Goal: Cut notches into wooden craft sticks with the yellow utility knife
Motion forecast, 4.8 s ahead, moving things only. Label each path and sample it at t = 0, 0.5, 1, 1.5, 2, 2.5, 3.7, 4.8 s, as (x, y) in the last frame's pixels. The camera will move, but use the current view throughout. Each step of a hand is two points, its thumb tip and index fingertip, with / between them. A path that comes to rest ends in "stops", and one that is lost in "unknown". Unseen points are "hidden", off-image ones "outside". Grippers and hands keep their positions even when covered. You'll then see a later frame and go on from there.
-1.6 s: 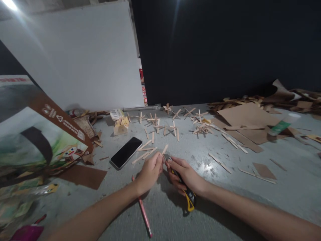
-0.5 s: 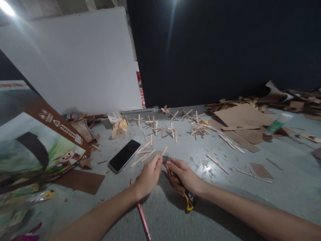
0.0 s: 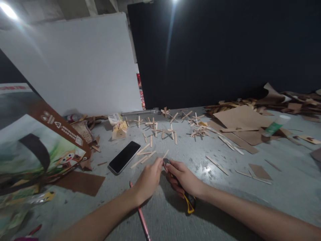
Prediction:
yellow and black utility knife: (182, 189) (183, 189) (183, 181) (182, 187) (184, 163) (182, 169) (180, 169) (179, 167)
wooden craft stick: (164, 157) (164, 156) (162, 155) (151, 151) (166, 167) stops
left hand: (161, 163)/(162, 170) (162, 161)/(161, 171) (160, 156)/(160, 167) (150, 153)/(152, 162) (163, 165)/(163, 168) (165, 167)/(163, 170) stops
right hand: (163, 163)/(168, 170) (165, 163)/(168, 169) (163, 161)/(168, 167) (162, 164)/(164, 171) (172, 152)/(175, 159) (178, 170)/(180, 171) stops

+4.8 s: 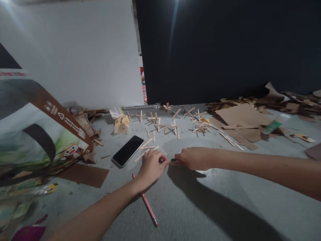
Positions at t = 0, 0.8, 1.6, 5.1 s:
yellow and black utility knife: (183, 161) (186, 161) (188, 163) (205, 172)
wooden craft stick: (170, 163) (173, 163) (175, 167) (173, 167)
left hand: (167, 162)/(165, 163) (171, 168)/(176, 162) (176, 176)/(178, 163) (177, 175)/(176, 165)
right hand: (182, 163)/(182, 164) (189, 164)/(187, 165) (186, 166)/(186, 165) (178, 177)/(185, 179)

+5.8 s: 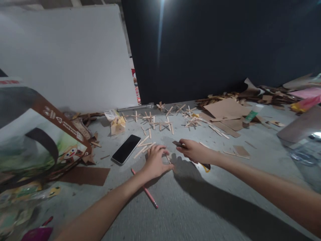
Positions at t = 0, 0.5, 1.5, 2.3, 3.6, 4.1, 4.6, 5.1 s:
yellow and black utility knife: (193, 155) (182, 160) (185, 151) (179, 147) (176, 157) (173, 156) stops
wooden craft stick: (168, 159) (168, 157) (167, 153) (164, 148) (160, 145) stops
left hand: (173, 167)/(169, 156) (170, 166)/(164, 148) (168, 162)/(164, 156) (166, 151)/(165, 155) (162, 149)/(161, 148) (162, 149)/(162, 149) (161, 151)/(162, 152) (162, 152)/(163, 155)
right hand: (177, 148)/(180, 152) (170, 161)/(171, 158) (170, 146)/(174, 147) (164, 139)/(168, 141) (167, 151)/(166, 155) (169, 152)/(167, 154) (171, 154)/(168, 155) (172, 157)/(167, 157)

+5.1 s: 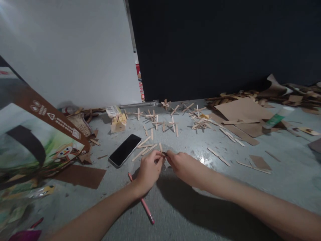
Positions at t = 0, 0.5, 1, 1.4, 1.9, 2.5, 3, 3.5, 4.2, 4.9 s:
yellow and black utility knife: (174, 163) (183, 176) (181, 181) (181, 183) (180, 179) (179, 158) (179, 156) (177, 167) (180, 172) (178, 177)
wooden craft stick: (161, 151) (161, 150) (161, 150) (161, 150) (161, 149) (163, 153) (165, 152) (159, 145) (161, 144) (159, 147)
left hand: (162, 157)/(163, 160) (161, 155)/(162, 157) (161, 156)/(162, 158) (161, 156)/(162, 158) (161, 156)/(163, 156) (167, 154)/(167, 155) (166, 151)/(168, 158) (160, 149)/(161, 150) (160, 151)/(162, 152) (160, 148)/(159, 158)
right hand: (174, 163)/(168, 162) (169, 162)/(166, 165) (163, 161)/(164, 165) (163, 157)/(163, 164) (163, 159)/(163, 165) (168, 142)/(167, 144) (170, 140)/(172, 146) (165, 152)/(168, 161) (164, 153)/(165, 160) (160, 155)/(163, 163)

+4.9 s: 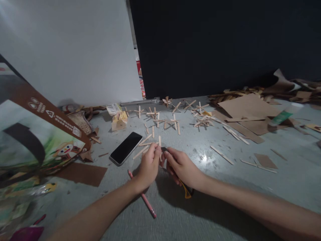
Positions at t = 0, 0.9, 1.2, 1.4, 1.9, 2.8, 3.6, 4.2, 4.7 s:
yellow and black utility knife: (180, 176) (179, 178) (181, 178) (181, 178) (184, 178) (182, 177) (184, 178) (187, 174) (188, 175)
right hand: (162, 153)/(165, 162) (162, 151)/(166, 161) (162, 151)/(167, 161) (163, 151)/(167, 161) (164, 151)/(168, 160) (162, 151)/(167, 161) (163, 151)/(167, 159) (165, 152)/(169, 158) (164, 154)/(177, 160)

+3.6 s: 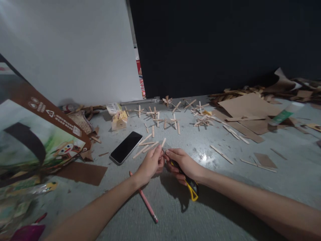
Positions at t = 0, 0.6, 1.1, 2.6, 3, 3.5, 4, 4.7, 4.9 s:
yellow and black utility knife: (184, 177) (186, 174) (187, 174) (175, 150) (181, 159) (183, 163) (176, 151) (179, 161) (180, 164)
left hand: (163, 144)/(161, 159) (162, 143)/(162, 157) (162, 142)/(160, 156) (164, 146)/(160, 159) (165, 149)/(166, 157) (166, 150)/(167, 159) (161, 143)/(161, 153) (161, 145)/(162, 153) (160, 147)/(162, 155)
right hand: (162, 150)/(167, 158) (164, 151)/(168, 157) (164, 153)/(177, 160) (165, 149)/(165, 148) (163, 145)/(167, 150) (162, 145)/(166, 153) (166, 150)/(169, 152) unknown

